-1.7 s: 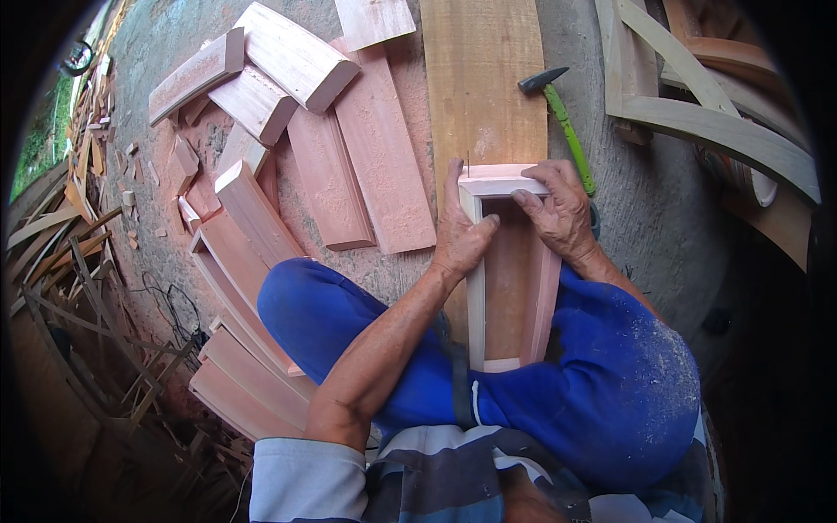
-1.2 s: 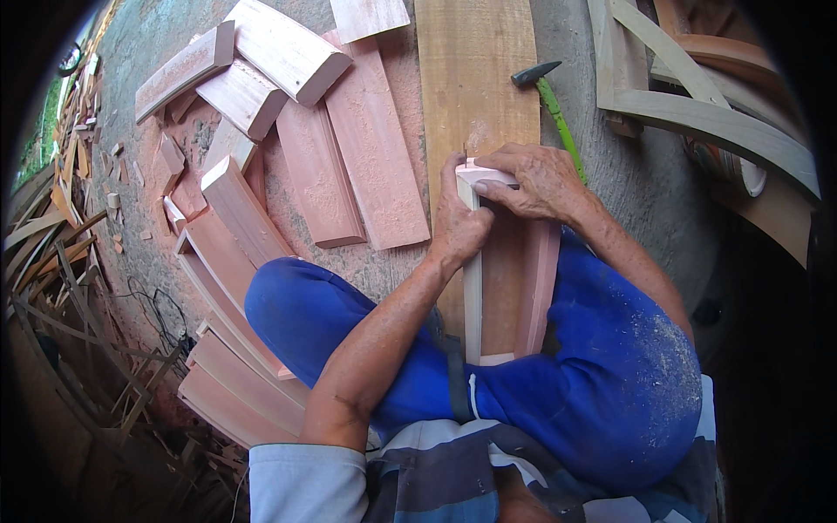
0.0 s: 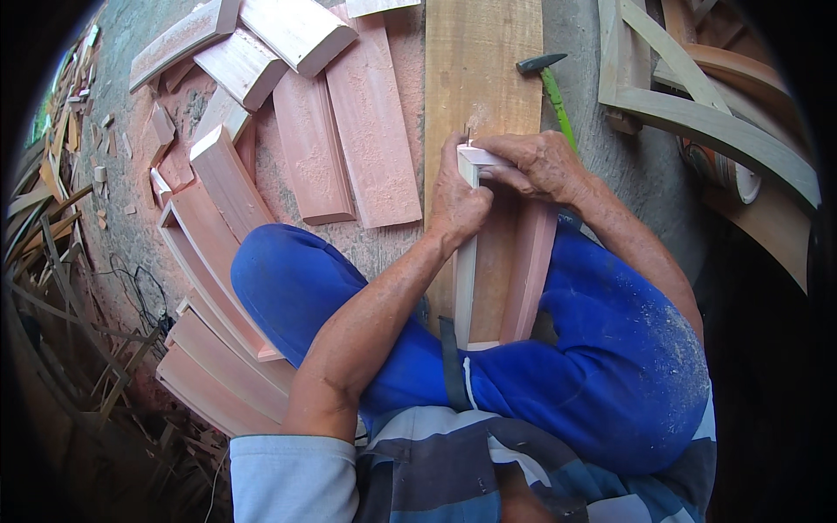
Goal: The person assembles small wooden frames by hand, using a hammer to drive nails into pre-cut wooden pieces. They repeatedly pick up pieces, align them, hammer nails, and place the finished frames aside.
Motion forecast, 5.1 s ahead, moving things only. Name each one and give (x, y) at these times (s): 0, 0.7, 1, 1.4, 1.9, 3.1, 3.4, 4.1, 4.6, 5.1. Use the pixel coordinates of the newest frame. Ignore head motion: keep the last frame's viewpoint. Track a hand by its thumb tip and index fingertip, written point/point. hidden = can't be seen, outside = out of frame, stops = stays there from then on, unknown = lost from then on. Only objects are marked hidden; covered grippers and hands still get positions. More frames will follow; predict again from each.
hammer with green handle: (556, 97) (555, 96) (559, 82) (532, 72) (513, 76) (547, 47) (500, 81) (522, 48) (506, 108) (604, 104)
right hand: (485, 174)/(479, 146) (544, 106)/(558, 74) (558, 99)/(561, 79) (541, 92)/(527, 74) (520, 88)/(502, 67) (540, 44)/(526, 19) (519, 90)/(502, 71) (544, 73)/(516, 44) (528, 86)/(520, 70) (567, 42)/(564, 55)

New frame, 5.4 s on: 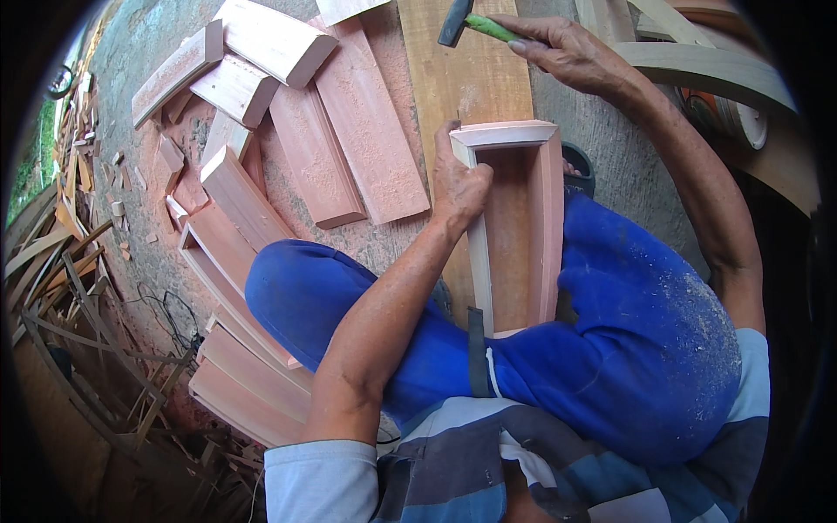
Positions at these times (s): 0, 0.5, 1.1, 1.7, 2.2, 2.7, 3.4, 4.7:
hammer with green handle: (490, 27) (491, 40) (492, 160) (491, 157) (508, 96) (488, 97) (439, 183) (513, 82)
small pink wooden frame: (510, 224) (513, 225) (508, 229) (509, 225) (511, 228) (476, 230) (480, 230) (509, 225)
left hand: (480, 168)/(454, 123) (483, 161)/(443, 125) (487, 197)/(458, 160) (484, 187)/(459, 163) (480, 195)/(454, 158) (447, 213)/(417, 180) (446, 209)/(413, 176) (480, 196)/(454, 154)
right hand: (508, 47)/(486, 27) (523, 68)/(490, 31) (536, 180)/(499, 149) (527, 172)/(474, 154) (537, 118)/(520, 90) (499, 118)/(511, 125) (494, 178)/(442, 163) (550, 95)/(530, 86)

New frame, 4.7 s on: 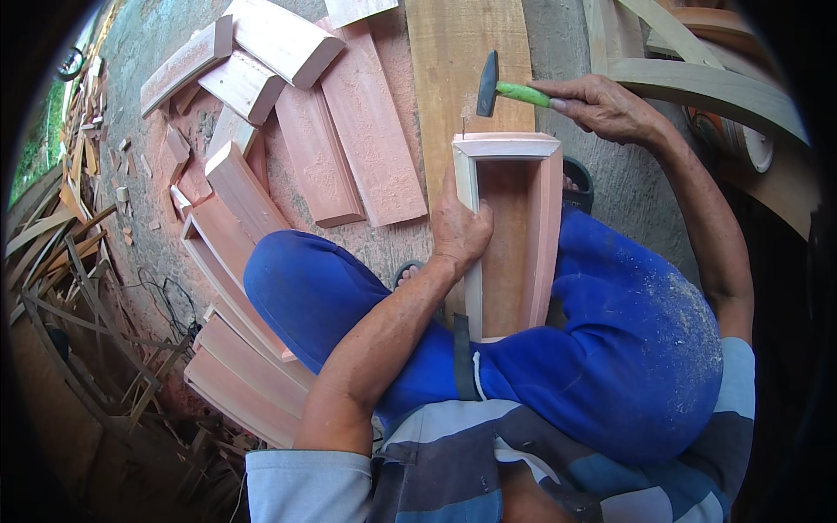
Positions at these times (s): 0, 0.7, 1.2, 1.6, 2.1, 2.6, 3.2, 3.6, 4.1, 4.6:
hammer with green handle: (519, 93) (575, 16) (499, 84) outside (496, 68) (497, 114) (496, 111) (498, 83) (524, 99) (518, 68)
small pink wooden frame: (506, 234) (510, 233) (504, 233) (509, 231) (509, 233) (510, 233) (509, 235) (509, 233) (511, 233) (485, 223)
left hand: (479, 203)/(457, 160) (482, 204)/(457, 159) (479, 204)/(456, 161) (483, 205)/(460, 161) (483, 206)/(460, 160) (482, 207)/(457, 163) (485, 206)/(461, 161) (484, 206)/(456, 162) (489, 212)/(458, 166) (452, 200)/(402, 151)
right hand: (556, 108)/(537, 97) (567, 46)/(550, 25) (530, 76)/(510, 61) (552, 12)/outside (530, 88)/(506, 75) (528, 118)/(504, 104) (527, 90)/(501, 74) (517, 131)/(503, 106) (541, 132)/(552, 121) (509, 88)/(519, 103)

